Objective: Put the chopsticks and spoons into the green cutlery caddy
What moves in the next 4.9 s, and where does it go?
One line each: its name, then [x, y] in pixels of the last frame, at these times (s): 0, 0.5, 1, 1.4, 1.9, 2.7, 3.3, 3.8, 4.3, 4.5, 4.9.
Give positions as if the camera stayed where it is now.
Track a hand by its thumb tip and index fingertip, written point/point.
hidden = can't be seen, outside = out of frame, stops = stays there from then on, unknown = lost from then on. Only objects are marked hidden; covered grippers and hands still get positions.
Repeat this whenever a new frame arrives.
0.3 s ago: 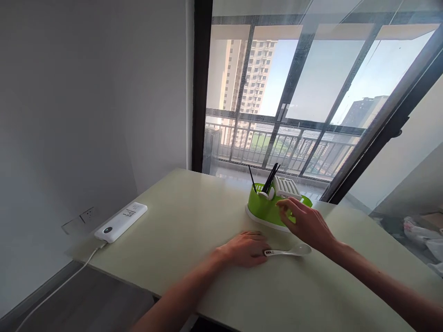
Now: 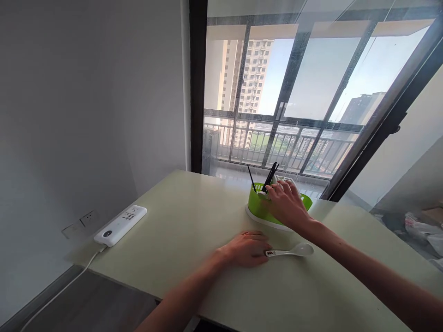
white soup spoon: [291, 252] [291, 252] [291, 252] [285, 248] [283, 250] [286, 171] [257, 173] [259, 175] [255, 182] [255, 184] [297, 184]
left hand: [268, 261]/[274, 254] [269, 261]/[275, 254] [269, 261]/[274, 253] [269, 259]/[273, 255] [273, 264]/[273, 264] [259, 225]/[268, 240] [267, 234]/[270, 246] [268, 237]/[270, 247] [269, 239]/[270, 249] stops
right hand: [264, 199]/[264, 190] [266, 198]/[263, 194] [301, 246]/[289, 237] [297, 238]/[295, 243] [278, 252]/[280, 254] [290, 170]/[289, 169] [251, 173]/[259, 173] [253, 174]/[260, 174] [249, 189]/[255, 186] [246, 189]/[254, 188] [248, 177]/[254, 180]

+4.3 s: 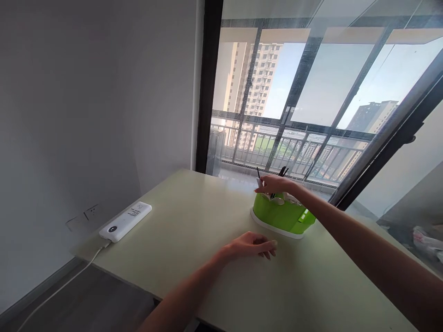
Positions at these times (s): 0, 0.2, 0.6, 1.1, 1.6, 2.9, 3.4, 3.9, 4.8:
green cutlery caddy: [283, 213] [283, 213] [283, 213] [290, 212] [322, 216] [342, 212] stops
white soup spoon: [261, 185] [261, 187] [305, 188] stops
left hand: [278, 244]/[277, 255] [279, 246]/[278, 255] [279, 248]/[278, 255] [278, 248]/[278, 255] [278, 249]/[277, 254] [259, 240]/[264, 230] [259, 239]/[263, 224] stops
right hand: [256, 192]/[262, 189] [253, 191]/[261, 191] [256, 179]/[261, 183] [290, 189]/[288, 184] [323, 191]/[321, 188] [259, 232]/[254, 221] stops

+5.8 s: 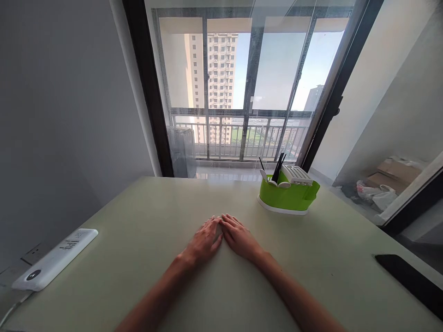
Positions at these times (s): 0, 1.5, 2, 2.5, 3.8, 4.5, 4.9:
green cutlery caddy: [287, 192] [287, 192] [287, 190] [285, 190] [250, 190] [229, 196] [228, 199]
left hand: [223, 235]/[224, 222] [222, 236]/[223, 221] [221, 236]/[223, 222] [221, 236]/[224, 223] [222, 235]/[225, 227] [219, 231]/[227, 229] [211, 228]/[216, 226]
right hand: [225, 231]/[217, 221] [280, 204]/[275, 206] [293, 207]/[308, 201] [286, 207]/[301, 199] [257, 211]/[259, 200] [246, 214]/[244, 207] [247, 212]/[244, 209]

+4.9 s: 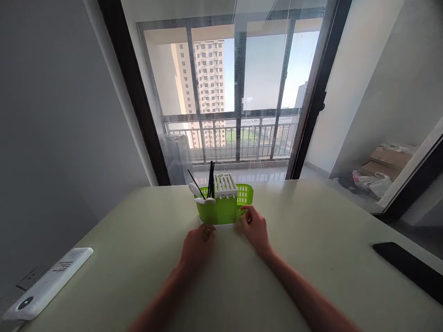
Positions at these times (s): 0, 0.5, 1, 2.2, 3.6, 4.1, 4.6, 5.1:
bunch of black chopsticks: [210, 181] [210, 181] [214, 177] [209, 179] [152, 224] [126, 261] [130, 264] [130, 264]
left hand: [209, 235]/[215, 232] [185, 170]/[186, 175] [216, 169]/[211, 170] [214, 172]/[209, 170] [148, 198]/[144, 201] [152, 227]/[144, 228] [154, 217]/[146, 214] [206, 208]/[203, 178]
right hand: [244, 215]/[241, 212] [241, 215]/[237, 213] [240, 218]/[236, 214] [240, 219]/[235, 216] [234, 223]/[228, 220] [226, 232]/[223, 235] stops

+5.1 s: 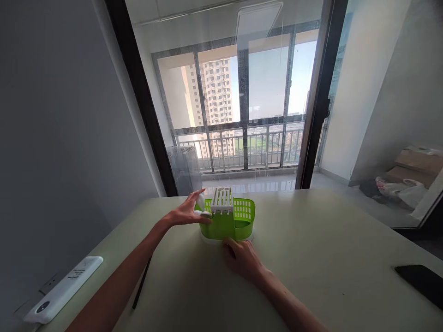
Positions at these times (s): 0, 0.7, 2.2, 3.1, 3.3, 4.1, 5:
green cutlery caddy: [225, 219] [225, 219] [225, 219] [225, 219] [225, 219] [216, 219] [174, 206]
white soup spoon: [201, 201] [207, 212] [158, 217] [173, 249] [173, 249] [175, 245] [175, 245]
white soup spoon: [200, 214] [204, 216] [157, 222] [164, 273] stops
white soup spoon: [206, 215] [208, 215] [160, 223] [160, 259] [162, 259] [160, 254] [160, 254]
left hand: [207, 221]/[206, 190] [216, 221]/[214, 211] [158, 205]/[156, 213] [176, 234]/[164, 241] [177, 234]/[168, 240] [244, 223]/[242, 202] [171, 203]/[172, 196]

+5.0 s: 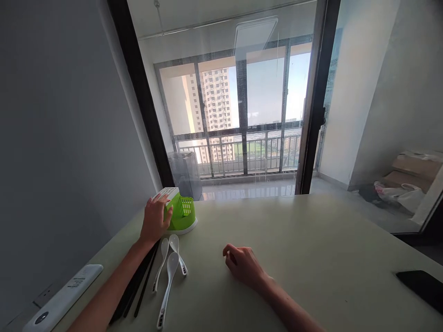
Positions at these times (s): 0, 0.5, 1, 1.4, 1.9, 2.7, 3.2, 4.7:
left hand: [173, 209]/[174, 202] [224, 275]/[232, 264] [221, 255]/[225, 249] [262, 287]/[252, 245] [262, 289]/[252, 248] [255, 269]/[252, 250] [255, 269]/[252, 249] [224, 259]/[223, 237]
right hand: [230, 255]/[225, 259] [229, 258]/[226, 264] [230, 257]/[225, 263] [234, 259]/[231, 260] [236, 260]/[233, 260] [236, 261]/[236, 264] [235, 260]/[235, 264] [234, 260]/[229, 264]

